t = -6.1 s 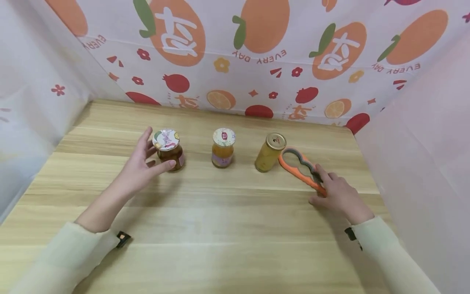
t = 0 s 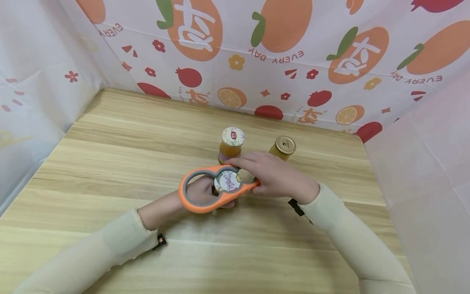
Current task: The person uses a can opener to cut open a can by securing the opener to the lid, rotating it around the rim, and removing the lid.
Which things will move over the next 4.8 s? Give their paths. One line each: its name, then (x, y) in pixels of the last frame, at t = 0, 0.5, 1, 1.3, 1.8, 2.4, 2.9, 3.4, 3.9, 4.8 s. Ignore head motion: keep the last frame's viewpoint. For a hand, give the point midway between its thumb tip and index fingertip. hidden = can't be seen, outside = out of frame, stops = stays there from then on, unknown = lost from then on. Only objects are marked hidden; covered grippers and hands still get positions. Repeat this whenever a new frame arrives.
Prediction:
orange and gray jar opener: (221, 185) (222, 186) (222, 187) (222, 189) (222, 193) (222, 193) (223, 195) (226, 195) (234, 195) (241, 199)
glass jar of dark fruit: hidden (225, 191) (225, 192) (226, 195) (226, 198) (225, 199) (226, 200) (226, 201) (223, 201) (208, 184)
white lid with purple print: (228, 180) (228, 181) (229, 182) (229, 184) (229, 188) (229, 188) (229, 189) (232, 189) (241, 188) (247, 193)
right hand: (226, 175) (223, 174) (221, 174) (222, 176) (221, 179) (222, 177) (220, 177) (219, 175) (229, 177) (237, 182)

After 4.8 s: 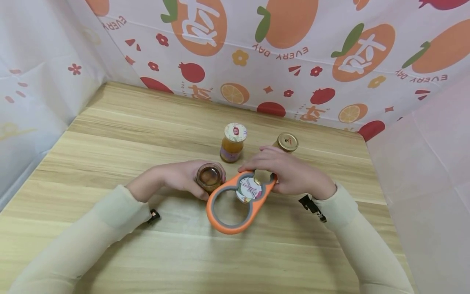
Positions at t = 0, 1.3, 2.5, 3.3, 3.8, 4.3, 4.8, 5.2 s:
orange and gray jar opener: (243, 195) (243, 196) (244, 198) (243, 198) (242, 194) (242, 183) (234, 180) (231, 186)
glass jar of dark fruit: (210, 180) (193, 156) (183, 139) stops
white lid with purple print: (249, 189) (249, 191) (250, 194) (250, 193) (249, 189) (248, 180) (240, 179) (236, 183)
left hand: (204, 191) (190, 159) (180, 133) (172, 130) (153, 118) (167, 129) (215, 166) (221, 170)
right hand: (239, 178) (237, 183) (239, 185) (240, 185) (237, 184) (237, 180) (230, 176) (225, 181)

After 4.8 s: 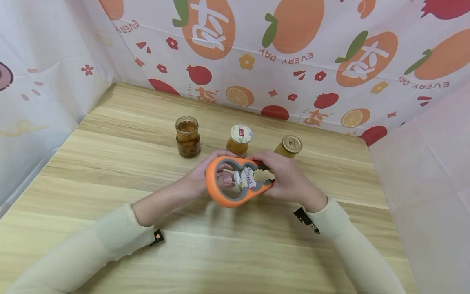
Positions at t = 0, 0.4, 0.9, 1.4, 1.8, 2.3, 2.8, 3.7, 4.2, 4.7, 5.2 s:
orange and gray jar opener: (239, 180) (237, 185) (238, 187) (238, 187) (235, 190) (235, 190) (242, 189) (244, 191) stops
white lid with purple print: (245, 178) (243, 183) (245, 185) (245, 185) (242, 189) (240, 190) (218, 170) (185, 174) (179, 176) stops
left hand: (221, 165) (227, 170) (229, 171) (229, 173) (228, 176) (219, 177) (206, 170) (176, 179) (170, 181) (169, 183) (188, 175)
right hand: (236, 176) (231, 180) (231, 178) (231, 177) (231, 177) (234, 175) (241, 175) (245, 178) stops

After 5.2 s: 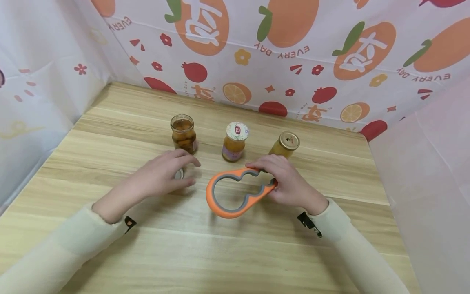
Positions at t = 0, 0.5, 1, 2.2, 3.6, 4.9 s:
orange and gray jar opener: (242, 189) (243, 188) (243, 188) (243, 187) (246, 184) (237, 182)
glass jar of orange fruit: (234, 146) (234, 146) (234, 146) (233, 149) (234, 169) (235, 188)
white lid with red logo: (237, 131) (237, 131) (237, 130) (236, 133) (237, 155) (242, 179)
left hand: (184, 174) (209, 136) (219, 132) (227, 141) (226, 161) (232, 188)

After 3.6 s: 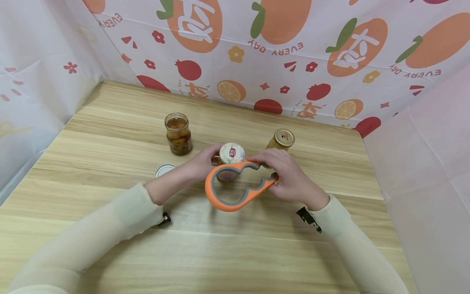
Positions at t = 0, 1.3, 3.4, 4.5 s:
orange and gray jar opener: (242, 182) (232, 180) (230, 182) (235, 183)
glass jar of orange fruit: (229, 167) (231, 186) (232, 187) (233, 190)
white lid with red logo: (232, 153) (237, 176) stops
left hand: (222, 159) (227, 186) (233, 174) (234, 184)
right hand: (245, 169) (239, 168) (228, 175) (220, 164)

